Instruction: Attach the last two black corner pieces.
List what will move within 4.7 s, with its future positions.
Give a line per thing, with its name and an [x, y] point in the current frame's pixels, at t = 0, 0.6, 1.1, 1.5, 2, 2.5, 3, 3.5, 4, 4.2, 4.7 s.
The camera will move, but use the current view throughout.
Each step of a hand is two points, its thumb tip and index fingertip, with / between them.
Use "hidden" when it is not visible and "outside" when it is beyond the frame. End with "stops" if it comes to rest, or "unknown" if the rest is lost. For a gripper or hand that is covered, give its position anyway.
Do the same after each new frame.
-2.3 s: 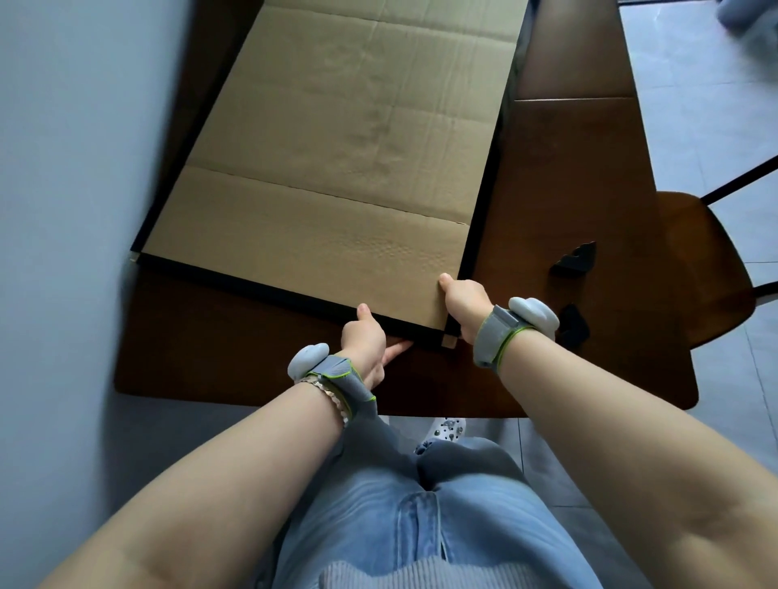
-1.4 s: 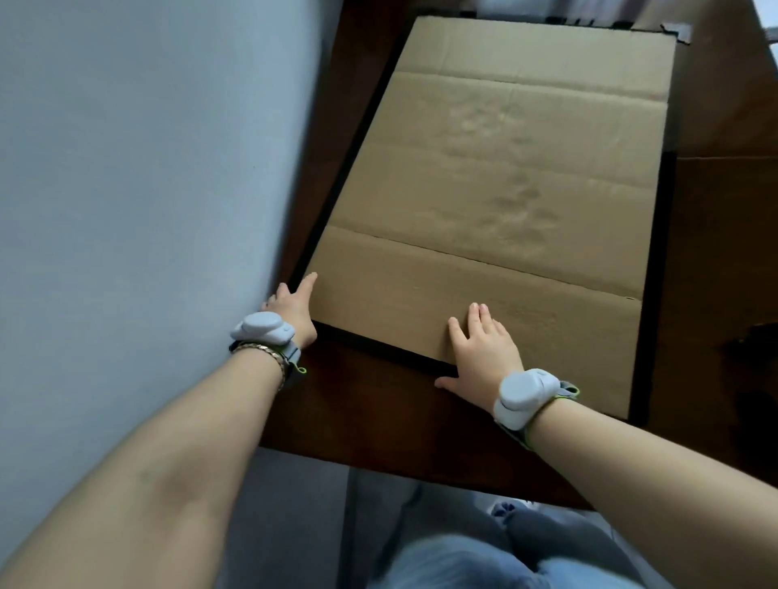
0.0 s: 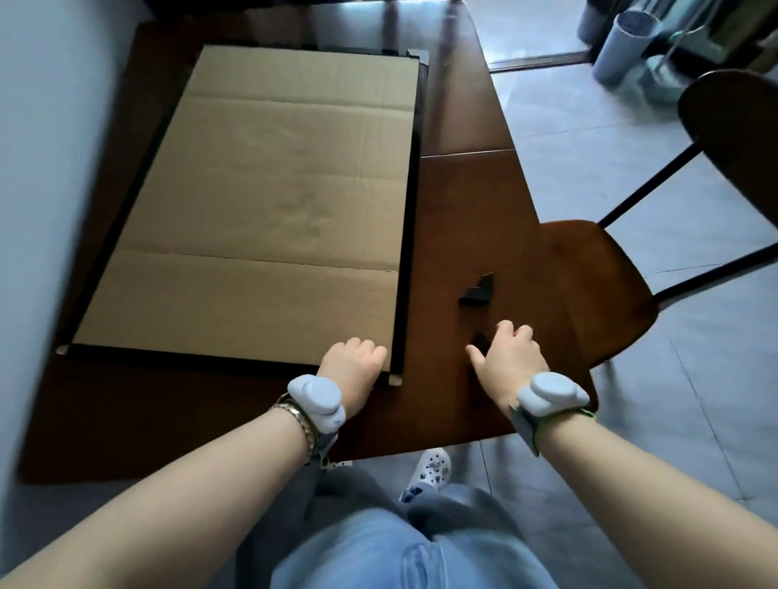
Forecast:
framed puzzle board with cardboard backing: [270, 194] [286, 190] [279, 190] [273, 187] [276, 186] [280, 187] [278, 185] stops
black plastic corner piece: [481, 342] [429, 345] [411, 350] [443, 366] [421, 365] [416, 372] [416, 370] [415, 366] [410, 369] [409, 368] [401, 370]
left hand: [347, 425]/[361, 389] [366, 391]/[368, 369] [380, 351]/[384, 364] [404, 382]/[379, 380] [414, 368]/[367, 373] [393, 373]/[373, 375] [407, 381]/[382, 383] [411, 372]/[379, 380] [379, 369]/[375, 372] [359, 359]/[361, 367] [365, 348]/[364, 364]
right hand: [471, 340]/[501, 330] [432, 327]/[427, 334] [412, 330]/[405, 337] [447, 366]/[439, 350] [420, 362]/[424, 342] [418, 375]/[421, 358] [416, 372]/[418, 357] [413, 367]/[418, 350] [410, 374]/[416, 357] [410, 373]/[417, 357] [398, 372]/[406, 367]

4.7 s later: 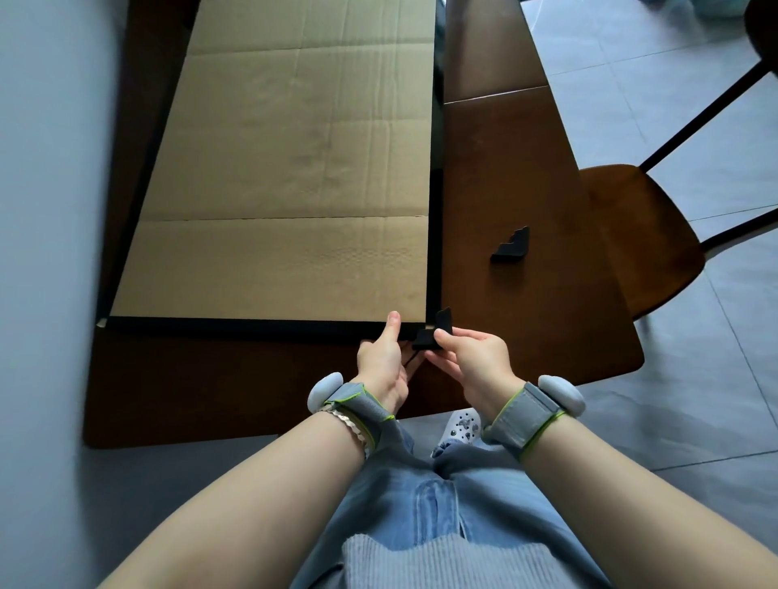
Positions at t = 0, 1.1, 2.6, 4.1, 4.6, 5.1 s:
framed puzzle board with cardboard backing: [294, 143] [290, 148] [285, 154] [315, 155] [351, 152] [308, 161]
black plastic corner piece: [434, 333] [452, 314] [457, 295] [570, 251] stops
black plastic corner piece: [512, 247] [512, 247] [512, 247] [531, 219] [491, 237] [361, 344]
left hand: [396, 313]/[396, 328] [351, 279]/[367, 284] [352, 269]/[367, 276] [400, 281]/[420, 296] [445, 283]/[465, 287] [248, 347]/[237, 363]
right hand: [432, 336]/[440, 330] [419, 288]/[425, 279] [449, 296]/[453, 288] [523, 220]/[537, 211] [477, 241]/[492, 231] [364, 325]/[359, 356]

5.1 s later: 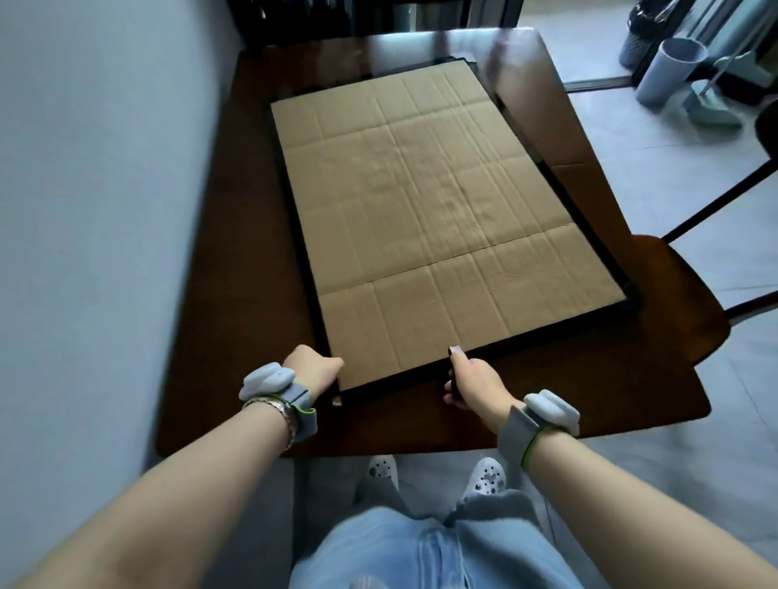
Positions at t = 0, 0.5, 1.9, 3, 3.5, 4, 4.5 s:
framed puzzle board with cardboard backing: [419, 200] [400, 200] [412, 193] [412, 185] [412, 189] stops
black plastic corner piece: [452, 368] [411, 360] [473, 364] [444, 391] [436, 394] [429, 401] [425, 401]
left hand: [335, 365]/[325, 379] [349, 357]/[339, 366] [421, 375]/[400, 348] [426, 391]/[395, 354] [426, 393]/[399, 352] [422, 392]/[402, 360] [417, 393]/[402, 367]
right hand: [453, 351]/[449, 379] [410, 352]/[400, 361] [491, 346]/[465, 360] [443, 398]/[464, 376] [436, 393]/[451, 382] [436, 401]/[444, 388] [432, 400]/[439, 387]

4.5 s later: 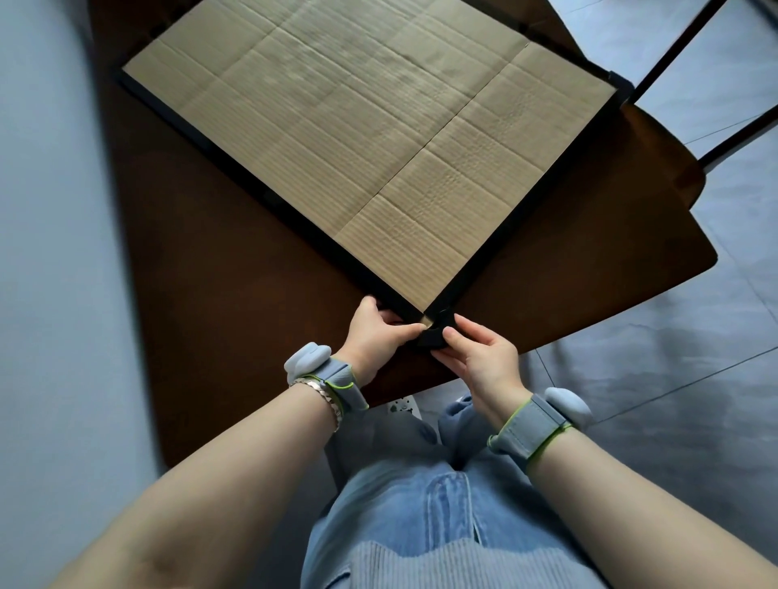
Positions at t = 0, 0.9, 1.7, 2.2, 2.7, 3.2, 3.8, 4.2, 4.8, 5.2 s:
framed puzzle board with cardboard backing: [362, 91] [365, 84] [359, 83] [363, 84] [368, 84] [377, 93] [377, 102] [377, 98] [369, 109] [373, 98]
left hand: [424, 326]/[400, 304] [407, 276]/[402, 285] [407, 280]/[405, 287] [406, 285]/[409, 284] [407, 285]/[413, 284] [435, 331]/[400, 312] [448, 337]/[442, 277] [441, 335]/[434, 276] [454, 320]/[421, 265] [454, 323]/[394, 262]
right hand: [442, 330]/[445, 315] [432, 319]/[427, 315] [419, 319]/[459, 281] [416, 340]/[440, 266] [417, 341]/[430, 267] [458, 255]/[449, 274] [454, 258]/[445, 282] [454, 254]/[452, 283] [454, 258]/[450, 277] [453, 246]/[455, 280]

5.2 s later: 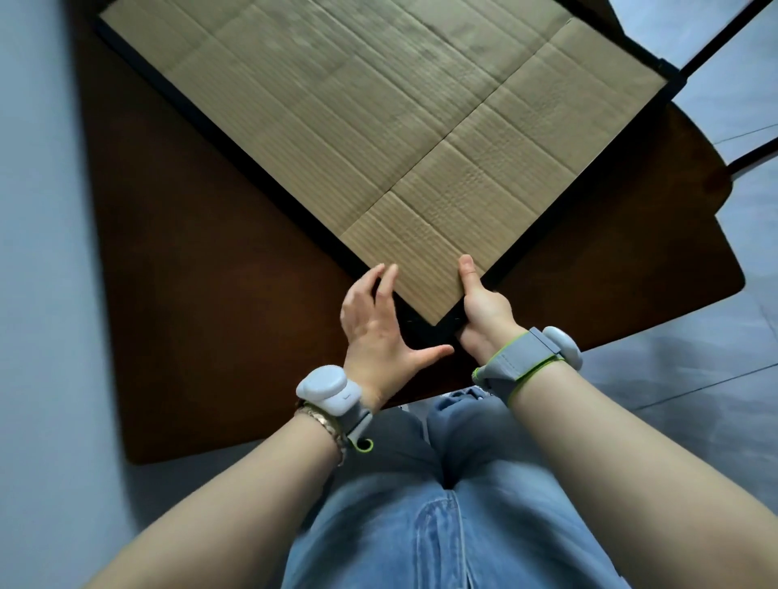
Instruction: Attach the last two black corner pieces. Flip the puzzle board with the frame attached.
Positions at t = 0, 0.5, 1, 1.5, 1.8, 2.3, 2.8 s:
framed puzzle board with cardboard backing: [379, 70] [360, 72] outside hidden outside [284, 82] [255, 95]
black plastic corner piece: [435, 335] [431, 327] [404, 252] [527, 228] stops
left hand: [449, 336]/[389, 262] [421, 330]/[411, 327] [391, 249]/[384, 256] unknown
right hand: [456, 249]/[455, 284] [440, 263]/[444, 294] [446, 235]/[427, 130] unknown

